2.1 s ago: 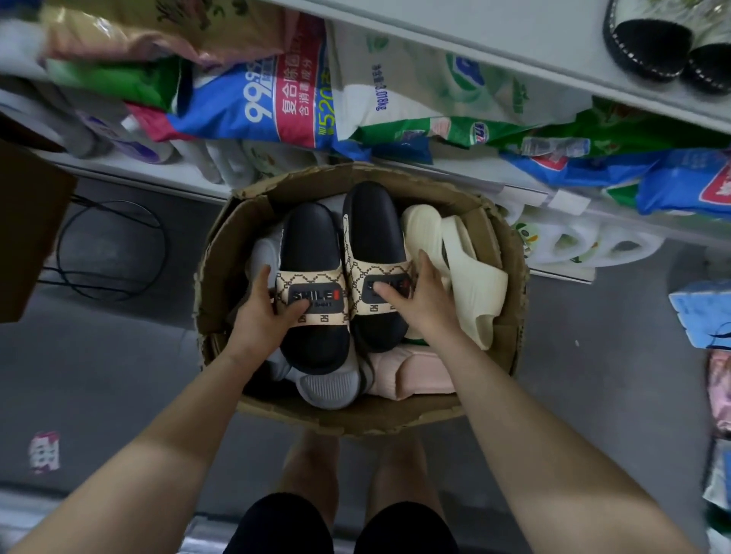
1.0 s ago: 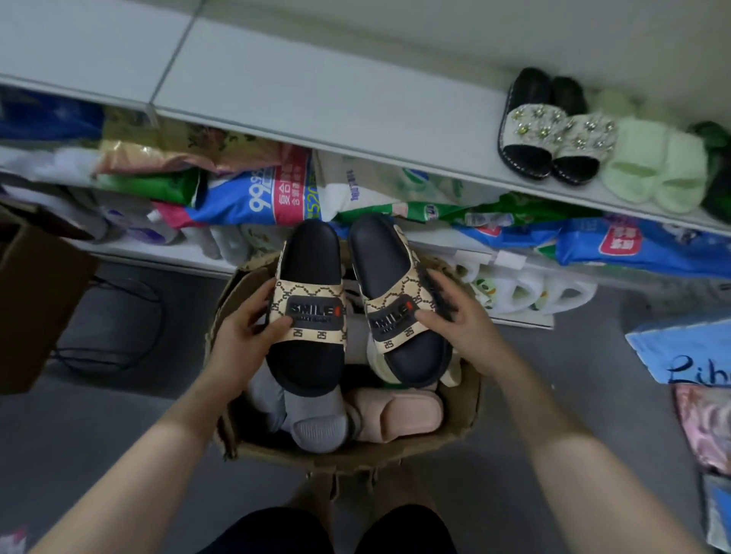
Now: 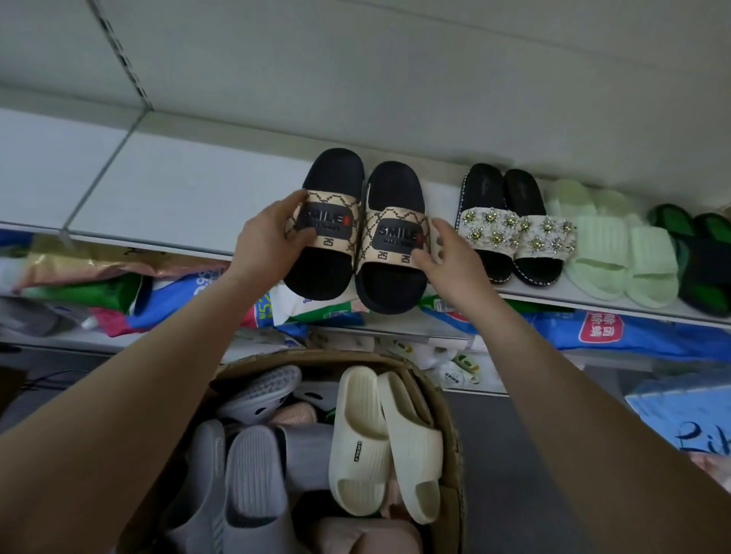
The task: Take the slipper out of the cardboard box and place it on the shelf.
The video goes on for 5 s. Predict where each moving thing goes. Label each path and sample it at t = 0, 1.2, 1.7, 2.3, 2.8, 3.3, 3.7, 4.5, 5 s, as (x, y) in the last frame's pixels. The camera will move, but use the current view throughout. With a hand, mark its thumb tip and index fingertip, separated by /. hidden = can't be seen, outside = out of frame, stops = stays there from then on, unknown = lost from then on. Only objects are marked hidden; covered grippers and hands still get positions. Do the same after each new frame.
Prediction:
black slipper with beige SMILE strap: (326, 224) (347, 199) stops
black slipper with beige SMILE strap: (392, 236) (406, 209) (420, 223) stops
cream ribbed slipper: (359, 441) (359, 441) (359, 441) (339, 450) (270, 522) (279, 519) (267, 525) (151, 463) (79, 240)
cream ribbed slipper: (412, 445) (412, 445) (412, 445) (406, 456) (344, 473) (339, 479) (332, 478) (293, 407) (219, 228)
left hand: (314, 230)/(306, 192) (336, 242)/(339, 196) (331, 435)/(343, 412) (332, 484)/(331, 470) (287, 494)/(275, 484) (288, 531)/(243, 479) (277, 539)/(241, 481) (147, 483)/(115, 413) (83, 237)/(67, 199)
right hand: (414, 246)/(429, 218) (409, 232)/(424, 185) (434, 450)/(429, 429) (407, 464)/(417, 459) (354, 460)/(361, 445) (342, 493)/(366, 459) (326, 497)/(349, 463) (305, 449)/(329, 362) (224, 232)/(258, 212)

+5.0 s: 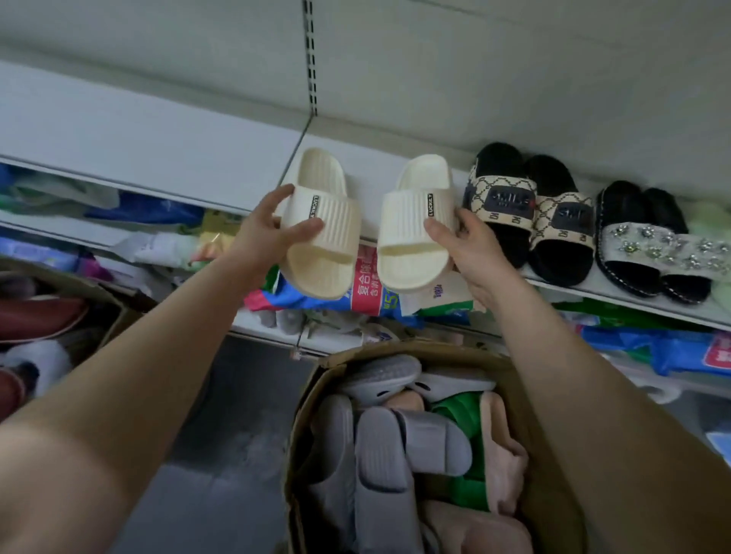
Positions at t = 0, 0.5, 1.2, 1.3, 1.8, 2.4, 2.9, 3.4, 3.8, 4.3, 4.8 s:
cream ribbed slipper: (320, 224) (343, 202) (366, 182) (366, 182) (371, 190) stops
cream ribbed slipper: (416, 223) (413, 221) (417, 196) (417, 197) (426, 203) stops
grey slipper with Super lettering: (385, 489) (385, 489) (385, 489) (385, 489) (385, 489) (378, 492) (374, 485) (381, 493) (386, 502) (389, 491) (258, 470)
lavender slipper with ridged strap: (434, 443) (434, 443) (434, 443) (434, 443) (434, 443) (415, 443) (431, 454) (470, 486) (458, 494) (458, 491) (450, 472)
left hand: (322, 222)/(295, 189) (343, 212)/(343, 167) (355, 186)/(373, 156) (354, 190)/(371, 160) (375, 333)/(388, 309) (375, 518)/(386, 487) (383, 506)/(376, 498) (401, 502)/(392, 501) (404, 513)/(372, 474) (413, 523)/(374, 468) (269, 527)/(233, 472)
right hand: (425, 227)/(440, 212) (395, 241)/(429, 179) (406, 209)/(421, 158) (408, 209)/(423, 159) (467, 345)/(467, 311) (420, 446)/(401, 420) (460, 465)/(438, 430) (468, 480)/(483, 481) (465, 503)/(487, 476) (461, 501)/(481, 470) (347, 485)/(329, 460)

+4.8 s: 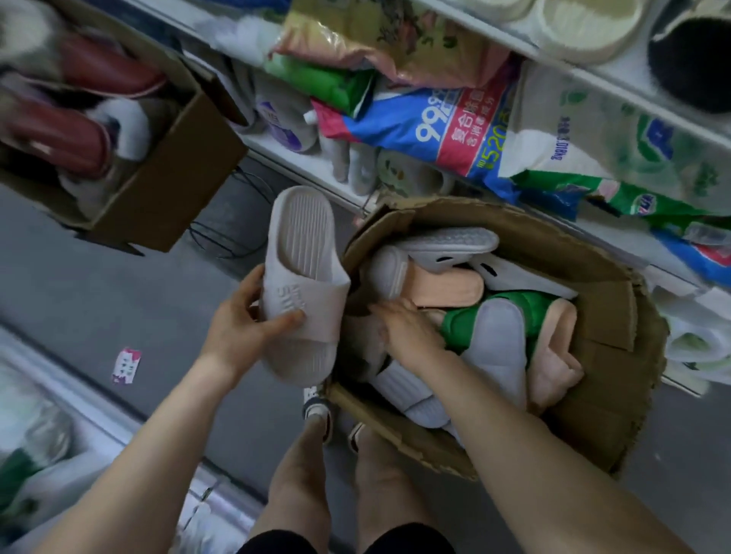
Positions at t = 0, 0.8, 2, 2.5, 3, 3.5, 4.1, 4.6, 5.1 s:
grey slipper with Super lettering: (304, 286) (336, 320) outside outside outside outside outside stops
grey slipper with Super lettering: (377, 308) (440, 381) outside outside outside outside outside stops
lavender slipper with ridged strap: (496, 356) (496, 356) (496, 356) (496, 356) (496, 356) (496, 356) (496, 356) (484, 374) (486, 385)
light grey slipper with side cutout: (445, 247) (445, 247) (445, 247) (445, 247) (445, 247) (445, 247) (445, 247) (445, 247) (477, 258)
left hand: (303, 314)/(279, 261) (331, 340)/(317, 295) outside outside outside outside (396, 179)/(412, 171) (448, 282)/(468, 248) (484, 250)/(508, 228)
right hand: (384, 327)/(371, 301) (422, 382)/(480, 361) outside outside outside outside (526, 249)/(529, 231) (483, 373)/(505, 351) (491, 382)/(527, 374)

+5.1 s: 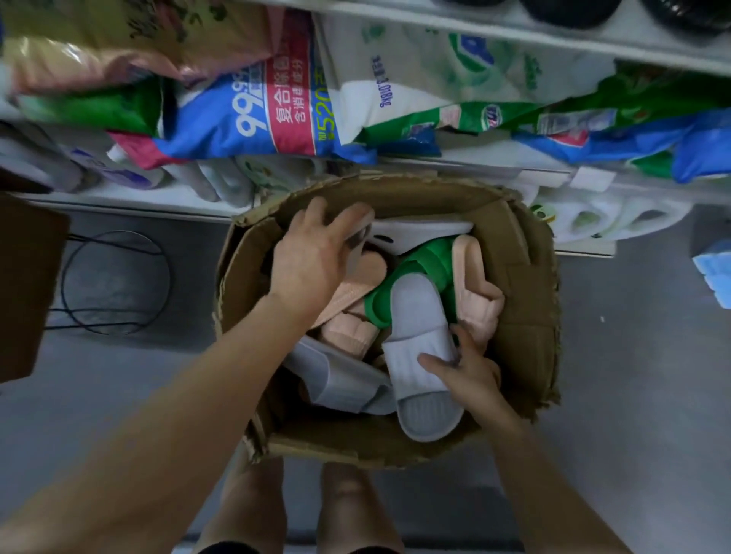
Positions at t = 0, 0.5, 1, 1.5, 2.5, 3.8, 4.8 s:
lavender slipper with ridged strap: (420, 356) (438, 336) (460, 310) stops
light grey slipper with side cutout: (352, 242) (358, 324) (377, 318) (325, 316) (348, 332) (291, 343) outside
light grey slipper with side cutout: (418, 234) (418, 234) (418, 234) (418, 234) (445, 295) (406, 351) outside
left hand: (346, 237)/(361, 203) (321, 361)/(314, 337) (337, 343)/(328, 314) (318, 350)/(289, 317) (341, 369)/(322, 321) (266, 396)/(240, 325) outside
right hand: (422, 353)/(454, 325) (443, 336)/(476, 309) (467, 334)/(496, 294) (415, 269)/(419, 235) (442, 299)/(500, 262) (428, 380)/(445, 349) outside

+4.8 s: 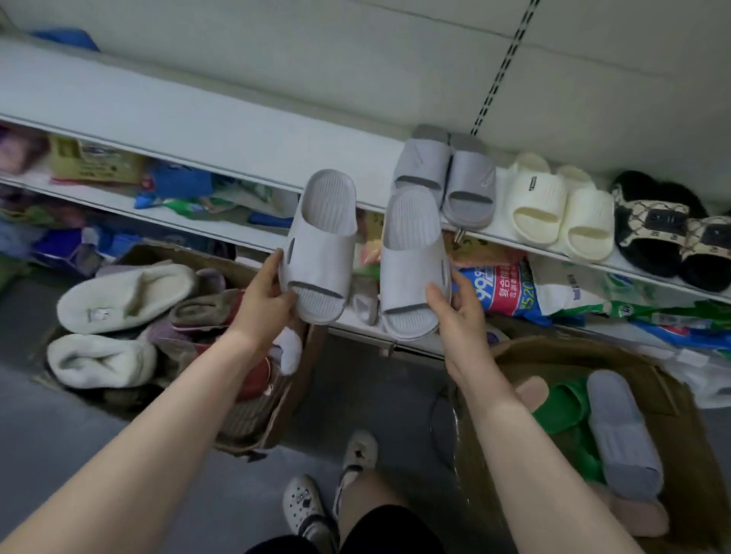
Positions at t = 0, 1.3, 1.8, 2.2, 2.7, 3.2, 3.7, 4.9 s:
lavender slipper with ridged strap: (623, 435) (623, 435) (623, 435) (623, 435) (623, 435) (628, 427) (637, 430) (633, 448)
lavender slipper with ridged strap: (512, 495) (512, 495) (512, 495) (512, 495) (512, 495) (506, 493) (518, 443) (524, 419)
light grey slipper with side cutout: (319, 246) (315, 156) (315, 150) (323, 154) stops
light grey slipper with side cutout: (412, 262) (359, 163) (360, 162) (366, 165) stops
left hand: (293, 293)/(284, 254) (319, 183)/(303, 140) (314, 181)/(311, 140) (357, 272)/(376, 250) (472, 405)/(495, 388) (544, 477)/(530, 455) (589, 460)/(578, 445) (575, 433)/(545, 395)
right hand: (428, 287)/(445, 267) (344, 177)/(355, 136) (356, 175)/(365, 139) (434, 312)/(446, 283) (573, 537)/(573, 497) (633, 442)/(655, 433) (638, 454)/(656, 447) (658, 465)/(660, 445)

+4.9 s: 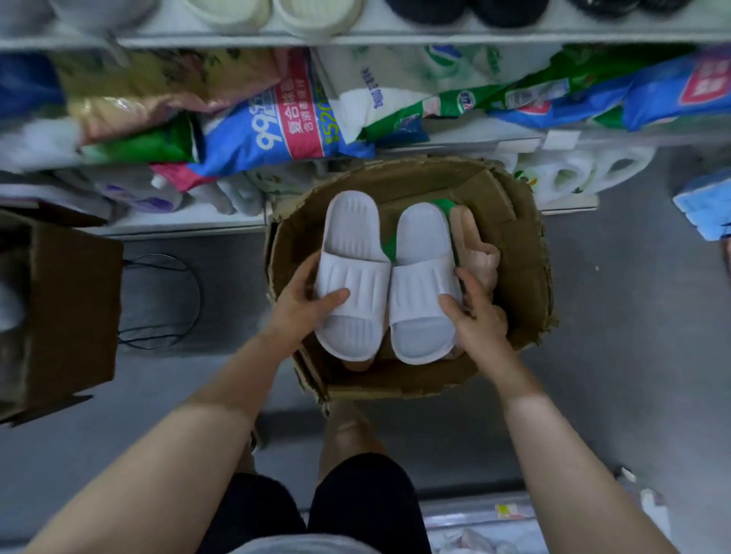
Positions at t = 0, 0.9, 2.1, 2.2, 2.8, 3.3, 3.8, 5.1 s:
lavender slipper with ridged strap: (423, 283) outside outside outside outside outside outside hidden
lavender slipper with ridged strap: (352, 276) outside outside outside outside outside outside hidden
left hand: (348, 290)/(324, 253) outside outside outside outside outside outside (138, 346)/(159, 313)
right hand: (445, 294)/(460, 268) outside outside outside outside outside outside (248, 397)/(266, 370)

